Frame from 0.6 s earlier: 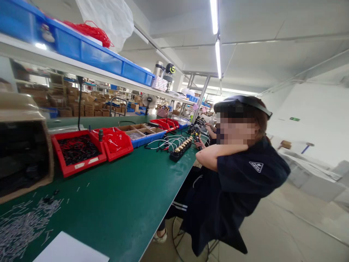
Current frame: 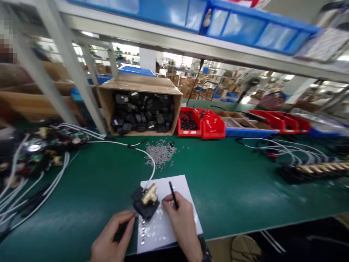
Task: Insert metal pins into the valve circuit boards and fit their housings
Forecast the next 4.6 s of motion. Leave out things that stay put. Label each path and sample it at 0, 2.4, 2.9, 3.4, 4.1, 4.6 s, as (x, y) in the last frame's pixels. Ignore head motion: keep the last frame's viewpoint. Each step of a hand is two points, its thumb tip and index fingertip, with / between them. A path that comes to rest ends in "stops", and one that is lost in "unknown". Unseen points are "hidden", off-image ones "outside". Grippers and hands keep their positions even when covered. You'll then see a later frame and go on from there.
black valve unit with brass fitting and white cable: (146, 202) (152, 194) (147, 197) (192, 178) (233, 161) (234, 162)
black tweezers: (173, 195) hidden hidden hidden (242, 162) (180, 141)
right hand: (166, 201)/(164, 201) (174, 214)/(180, 196) (153, 214)/(152, 193) unknown

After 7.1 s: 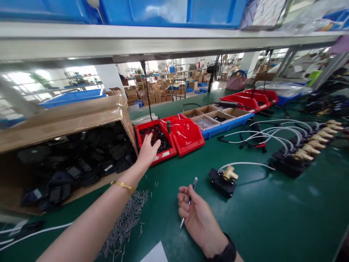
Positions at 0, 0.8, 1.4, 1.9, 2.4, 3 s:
black tweezers: (189, 202) (241, 190) hidden hidden hidden outside
left hand: (159, 143)/(158, 138) (139, 218)/(139, 192) unknown
right hand: (187, 184)/(182, 189) (223, 191)/(249, 170) unknown

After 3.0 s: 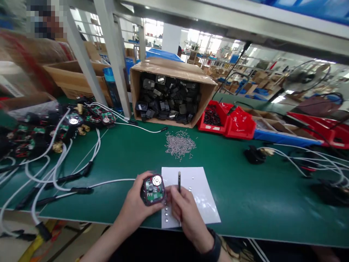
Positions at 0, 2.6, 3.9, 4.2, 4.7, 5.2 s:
black tweezers: (179, 189) (199, 195) (184, 194) stops
right hand: (176, 186)/(168, 194) (195, 187)/(192, 191) (174, 191)/(173, 192) (171, 191)/(171, 192) stops

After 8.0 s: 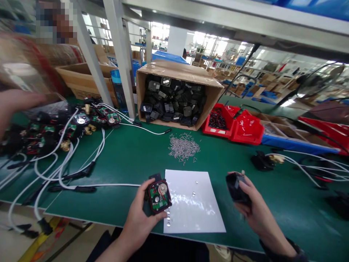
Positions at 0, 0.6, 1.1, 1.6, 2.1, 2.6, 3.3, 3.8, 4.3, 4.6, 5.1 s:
black valve unit with brass fitting and white cable: (159, 196) (174, 207) (167, 192) (165, 190) (163, 185) (176, 179) (184, 184) stops
black tweezers: (243, 182) (214, 190) (187, 197) (185, 193) (167, 209) (190, 157) (198, 172) (208, 179) (190, 166) (193, 164) (197, 172)
black plastic housing cover: (238, 188) (189, 205) (170, 194) (168, 194) (164, 193) (177, 187) (189, 193) stops
left hand: (163, 209)/(151, 181) (175, 220)/(177, 190) (169, 205)/(160, 179) (158, 183)/(155, 168) (165, 195)/(162, 178) (172, 190)/(177, 173) (185, 180)/(185, 175) (165, 179)/(163, 179) (167, 175)/(168, 177) (167, 174)/(168, 177) (168, 178)/(170, 179)
right hand: (238, 182)/(230, 176) (187, 203)/(181, 190) (172, 200)/(171, 186) (168, 200)/(170, 185) (176, 196)/(169, 187) (195, 160)/(195, 160) (193, 175)/(191, 177) (197, 175)/(195, 180) (184, 171)/(183, 170) (185, 170)/(185, 170) (188, 177)/(187, 174)

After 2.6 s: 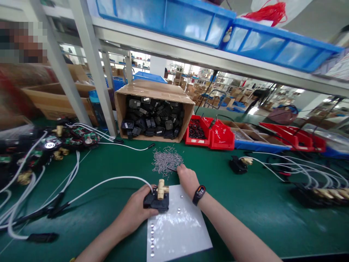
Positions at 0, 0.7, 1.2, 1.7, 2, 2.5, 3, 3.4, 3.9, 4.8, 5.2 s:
black valve unit with brass fitting and white cable: (158, 197) (159, 219) stops
black tweezers: (173, 170) (177, 186) (186, 191) (172, 180) (175, 177) (179, 186) (178, 188) (175, 197) (186, 227) (175, 200) (182, 192)
left hand: (154, 210)/(159, 190) (163, 197)/(164, 191) (144, 199)/(143, 200) (149, 194)/(150, 196) (149, 193)/(150, 196) (151, 197)/(152, 198) (149, 206)/(154, 208) (148, 214)/(155, 214) (147, 215)/(155, 214) unknown
right hand: (178, 173)/(178, 173) (173, 189)/(171, 192) (175, 190)/(174, 195) (167, 187)/(166, 185) (168, 185)/(168, 185) (171, 192)/(170, 189) (171, 194)/(168, 195) (173, 199)/(169, 202) (181, 224)/(177, 222) (169, 212)/(167, 206) unknown

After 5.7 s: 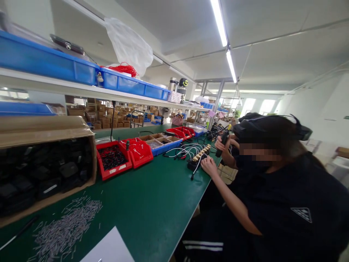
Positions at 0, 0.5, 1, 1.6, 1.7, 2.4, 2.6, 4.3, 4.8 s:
black tweezers: (105, 231) (114, 214) (96, 218) outside outside outside outside hidden outside

